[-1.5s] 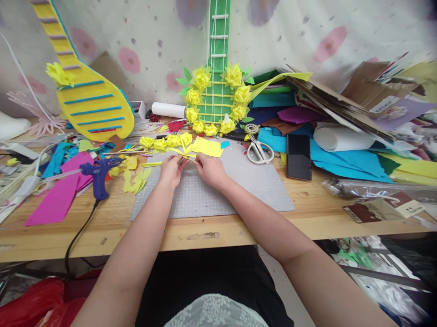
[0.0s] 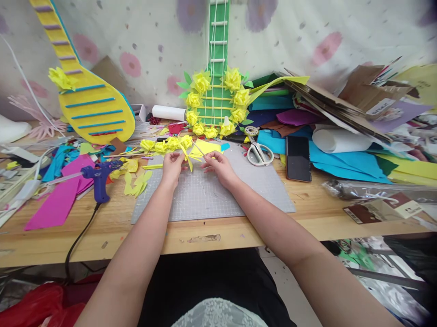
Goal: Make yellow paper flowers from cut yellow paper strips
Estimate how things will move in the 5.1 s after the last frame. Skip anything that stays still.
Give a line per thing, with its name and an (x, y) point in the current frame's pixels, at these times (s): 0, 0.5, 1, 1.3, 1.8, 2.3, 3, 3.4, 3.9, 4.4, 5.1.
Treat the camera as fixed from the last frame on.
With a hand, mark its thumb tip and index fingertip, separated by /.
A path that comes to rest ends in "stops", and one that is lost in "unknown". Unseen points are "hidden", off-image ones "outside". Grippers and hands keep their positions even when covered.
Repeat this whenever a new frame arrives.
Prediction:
yellow paper flower petal piece: (186, 157) (190, 156) (195, 155) (199, 158) (198, 157) (197, 156) (195, 156) (194, 156) (195, 156) (196, 158) (200, 160)
thin wooden stick: (200, 151) (203, 148) (201, 156) (200, 160) (203, 155) (190, 162) (184, 160) (183, 162) (182, 161) (207, 158) (208, 161)
left hand: (185, 153)/(179, 154) (196, 163)/(186, 154) (194, 160)/(187, 154) (198, 162)/(190, 155) (200, 162)/(191, 153) (192, 162)/(186, 153) (189, 158)/(180, 153) (188, 158)/(179, 154) (187, 157)/(177, 155) (189, 159)/(184, 152) (196, 165)/(198, 159)

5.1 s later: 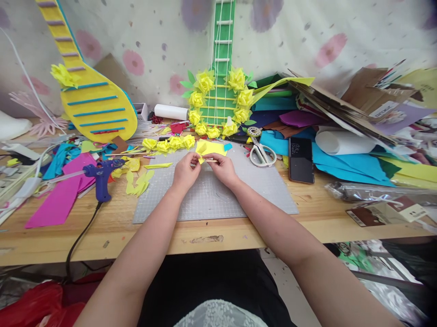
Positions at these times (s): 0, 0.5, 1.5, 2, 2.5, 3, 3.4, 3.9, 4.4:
thin wooden stick: (210, 161) (210, 163) (209, 168) (210, 165) (213, 161) (213, 156) (214, 157) (212, 157) (201, 160)
right hand: (207, 161)/(201, 159) (206, 161)/(202, 160) (206, 162)/(202, 160) (208, 165)/(206, 163) (205, 163)/(206, 166) (203, 160)/(208, 164) (204, 159)/(209, 164) (206, 157)/(209, 163) (210, 158)/(213, 164)

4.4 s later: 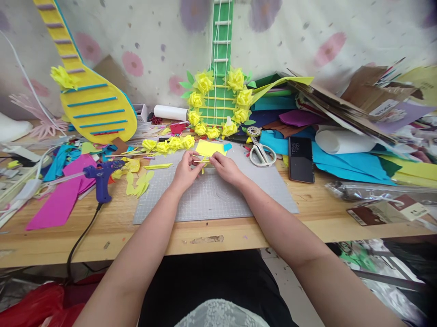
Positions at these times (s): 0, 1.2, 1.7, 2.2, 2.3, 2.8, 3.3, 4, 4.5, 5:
yellow paper flower petal piece: (204, 164) (203, 163) (202, 165) (212, 156) (212, 155) (212, 150) (211, 151) (204, 147) (202, 149) (201, 149)
left hand: (205, 164)/(199, 155) (203, 158)/(195, 166) (202, 158)/(200, 163) (205, 158)/(201, 159) (204, 158)/(202, 159) (204, 158)/(204, 158) (204, 158)/(204, 160) (197, 153)/(200, 156) (200, 156)/(199, 156) (200, 155)/(196, 158)
right hand: (210, 159)/(213, 164) (205, 155)/(212, 163) (202, 161)/(205, 166) (207, 153)/(213, 150) (207, 153)/(212, 150) (209, 151)/(213, 149) (205, 155)/(210, 150) (202, 158)/(212, 150) (203, 158)/(213, 154) (201, 159)/(205, 163)

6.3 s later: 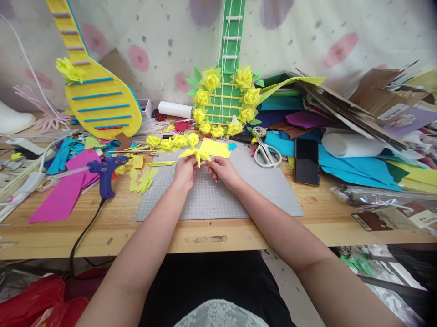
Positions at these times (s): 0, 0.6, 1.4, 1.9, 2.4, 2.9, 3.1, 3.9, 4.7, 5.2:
thin wooden stick: (208, 166) (207, 165) (207, 164) (203, 160) (203, 160) (198, 150) (199, 150) (201, 155) (200, 158) (200, 160)
right hand: (204, 160)/(210, 166) (205, 162)/(206, 165) (207, 158)/(207, 165) (203, 161)/(208, 166) (206, 161)/(207, 168) (203, 160)/(204, 157) (205, 159)/(205, 157) (209, 157)/(209, 158) stops

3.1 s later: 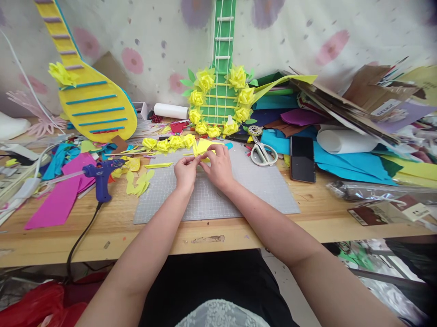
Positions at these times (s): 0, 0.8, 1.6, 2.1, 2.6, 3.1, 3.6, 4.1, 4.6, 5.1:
thin wooden stick: (195, 151) (197, 156) (197, 159) (197, 161) (195, 161) (194, 163) (194, 156) (194, 158) (194, 160) (195, 162)
left hand: (202, 154)/(197, 158) (202, 156)/(198, 155) (198, 160)/(200, 159) (202, 160)/(199, 160) (197, 161)/(199, 158) (196, 162)/(199, 157) (199, 155)/(197, 159) (199, 153)/(194, 161) (203, 156)/(198, 158) (200, 161)/(193, 158)

